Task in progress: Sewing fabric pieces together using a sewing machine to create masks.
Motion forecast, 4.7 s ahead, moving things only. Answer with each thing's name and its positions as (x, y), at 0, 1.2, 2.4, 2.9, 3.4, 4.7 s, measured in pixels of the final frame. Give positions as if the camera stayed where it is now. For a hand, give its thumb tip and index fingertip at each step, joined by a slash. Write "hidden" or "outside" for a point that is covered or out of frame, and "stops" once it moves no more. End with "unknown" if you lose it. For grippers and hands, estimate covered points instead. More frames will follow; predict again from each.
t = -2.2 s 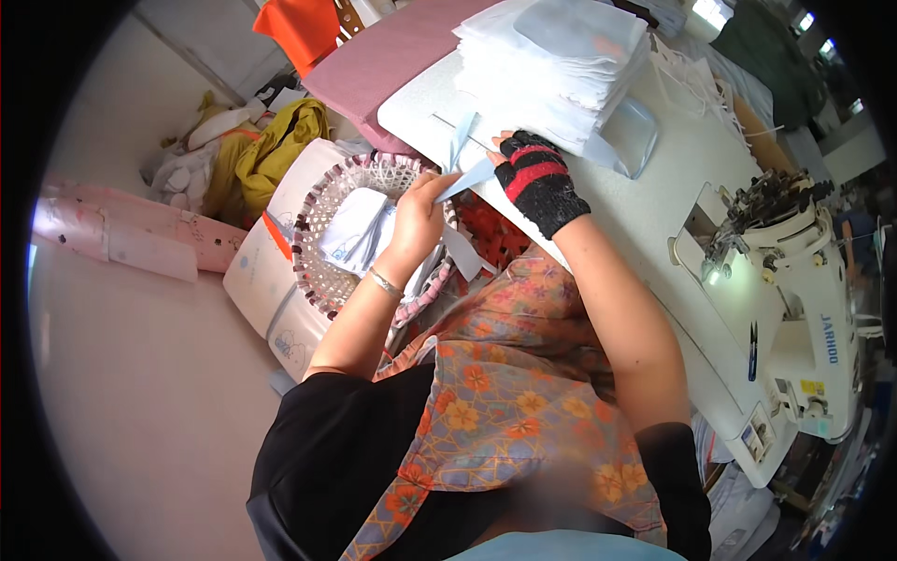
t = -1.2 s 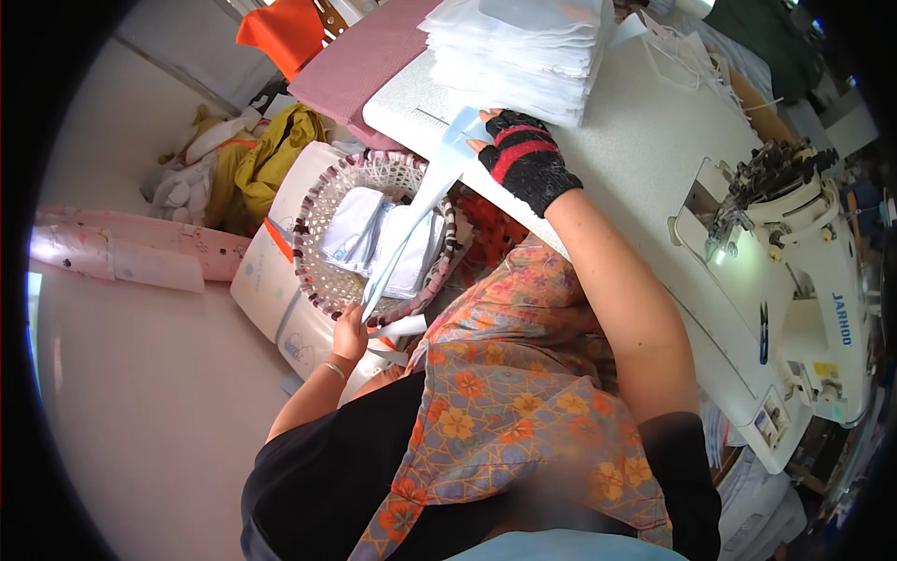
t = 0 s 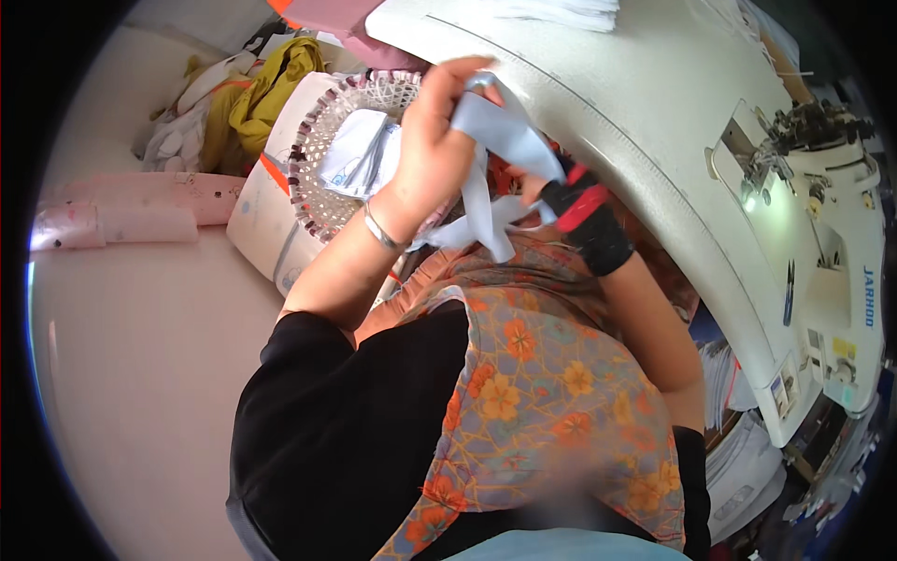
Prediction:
stack of white fabric pieces: (558, 11) (558, 11) (558, 11) (558, 11) outside outside
left hand: (487, 121)/(499, 72) (492, 127)/(487, 108) (625, 53)/(592, 39) (417, 9)/(420, 9) outside (331, 28)/(333, 26)
right hand: (499, 173)/(507, 112) (706, 236)/(708, 225) (686, 221)/(692, 215) (674, 192)/(683, 180) (539, 49)/(553, 25) (609, 35)/(616, 0)

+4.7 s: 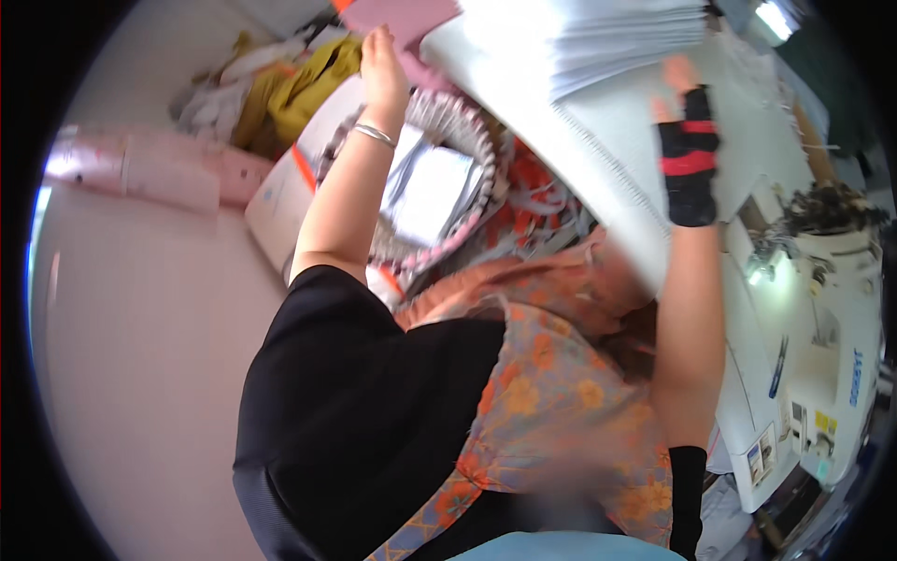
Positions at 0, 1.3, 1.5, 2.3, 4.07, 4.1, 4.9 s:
stack of white fabric pieces: (603, 35) (603, 35) (603, 35) (623, 26) outside outside outside
left hand: (388, 40)/(390, 37) (443, 218)/(427, 184) (434, 212)/(423, 182) outside (655, 74)/(665, 50) (651, 72)/(662, 48) outside
right hand: (650, 100)/(663, 66) (651, 233)/(658, 200) (645, 233)/(656, 202) (710, 304)/(721, 285) stops

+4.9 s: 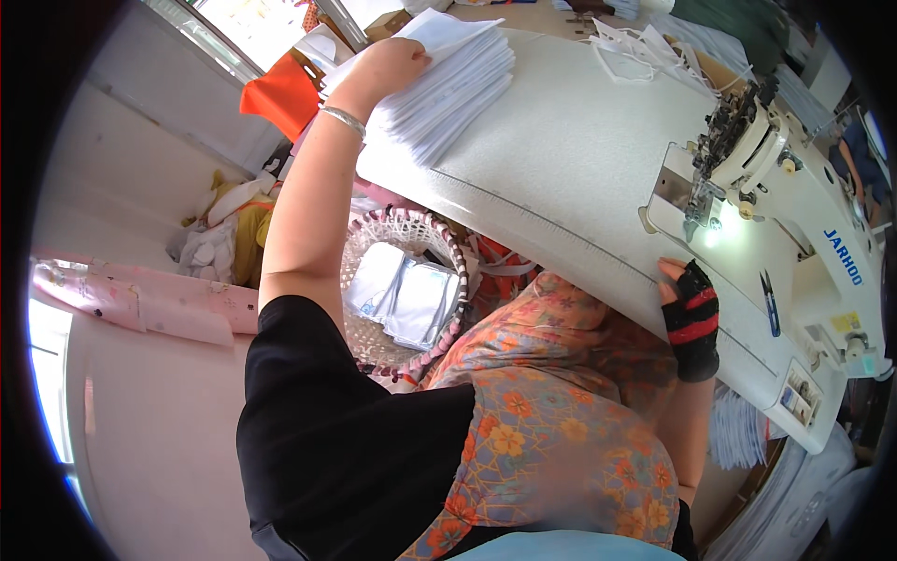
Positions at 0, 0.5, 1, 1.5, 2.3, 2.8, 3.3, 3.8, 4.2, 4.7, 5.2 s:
white fabric piece with pink flower: (435, 39) (514, 94) (605, 247) (602, 244) (602, 243) (600, 243) (596, 247) (602, 249) (622, 256) (629, 246) (629, 245)
left hand: (428, 59)/(417, 56) (546, 140)/(548, 135) (646, 205)/(644, 192) (654, 199)/(657, 193) (649, 217)/(656, 200) (644, 213)/(650, 211) (650, 234)/(666, 209) (653, 237)/(666, 208) (671, 248)/(684, 218) (674, 237)/(692, 210) (675, 235)/(688, 208)
right hand: (664, 286)/(663, 267) (662, 284)/(664, 264) (646, 283)/(652, 253) (646, 284)/(651, 259) (639, 257)/(651, 233) (643, 261)/(648, 244) (653, 266)/(649, 249) (625, 326)/(619, 306) (700, 270)/(694, 251) (692, 245)/(693, 216) (690, 250)/(691, 222)

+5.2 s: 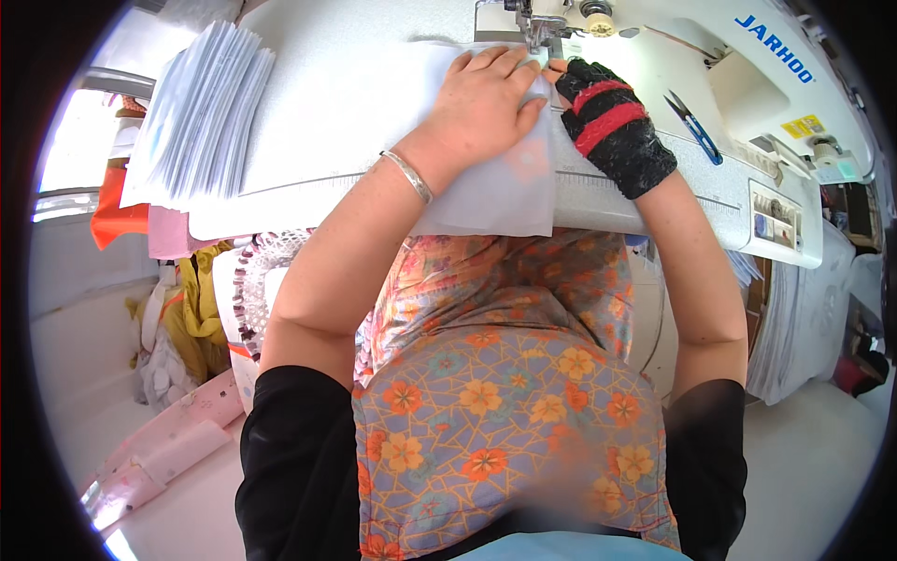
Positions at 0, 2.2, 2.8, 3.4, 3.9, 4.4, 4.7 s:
white fabric piece with pink flower: (476, 140) (468, 119) (466, 58) (457, 20) (429, 81) (441, 99) (443, 103)
left hand: (531, 100)/(533, 62) (510, 213)/(535, 174) (505, 126)/(528, 98) (498, 71)/(521, 53) (492, 85)/(511, 71) (515, 105)/(534, 64) (520, 104)/(532, 65)

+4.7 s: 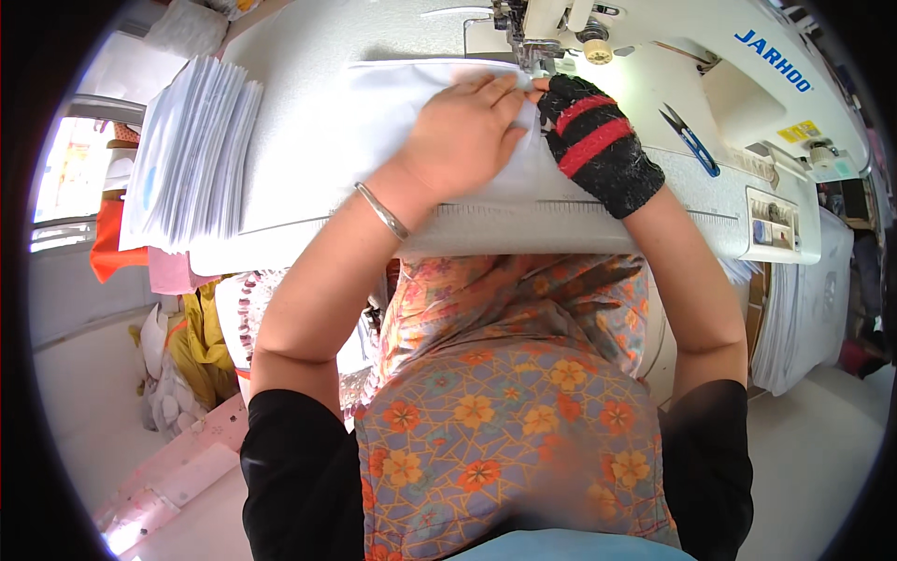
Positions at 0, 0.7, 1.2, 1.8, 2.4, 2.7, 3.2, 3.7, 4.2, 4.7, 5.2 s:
white fabric piece with pink flower: (437, 129) (428, 108) (418, 93) (471, 142) (464, 98) (465, 85) (458, 63) (456, 37) (456, 30) (443, 29) (424, 112)
left hand: (515, 127)/(525, 86) (490, 105)/(502, 74) (488, 94)/(506, 69) (491, 131)/(503, 94) (506, 145)/(518, 102) (505, 154)/(522, 124) (492, 135)/(519, 112) (488, 97)/(508, 75) (491, 91)/(506, 69) (491, 96)/(503, 75) (504, 128)/(523, 91)
right hand: (549, 126)/(535, 100) (537, 144)/(525, 108) (536, 131)/(519, 97) (538, 127)/(522, 97) (537, 130)/(533, 112) (537, 137)/(537, 118) (536, 140)/(537, 119) (539, 124)/(536, 104) (537, 122)/(540, 97) (537, 111)/(544, 85) (541, 128)/(526, 96)

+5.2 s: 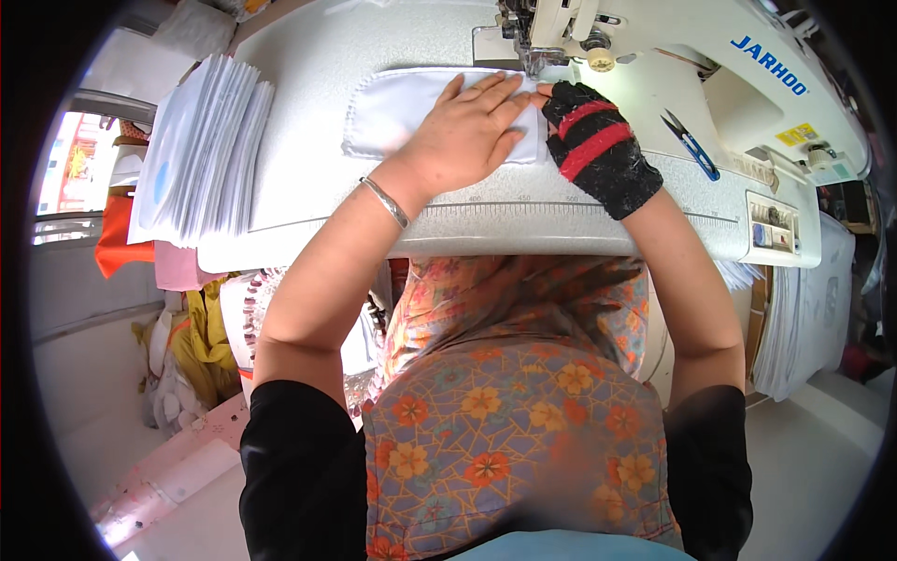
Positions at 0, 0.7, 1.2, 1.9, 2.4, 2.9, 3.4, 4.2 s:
white fabric piece with pink flower: (437, 115) (445, 118) (438, 62) (435, 40) (381, 154) (335, 322) (319, 343) (319, 343)
white fabric piece with blue circle: (168, 147) (168, 147) (168, 147) (168, 147) (168, 147) hidden hidden (159, 172)
left hand: (515, 133)/(533, 97) (525, 138)/(527, 100) (500, 106)/(518, 85) (441, 82)/(455, 49) (369, 224)/(379, 187) (358, 331)/(345, 318) (172, 158)/(157, 149) (165, 161)/(171, 149)
right hand: (549, 133)/(535, 102) (563, 138)/(538, 111) (556, 128)/(537, 101) (571, 113)/(554, 105) (579, 108)/(563, 99) (595, 89)/(578, 83) (586, 103)/(569, 97) (579, 106)/(564, 100)

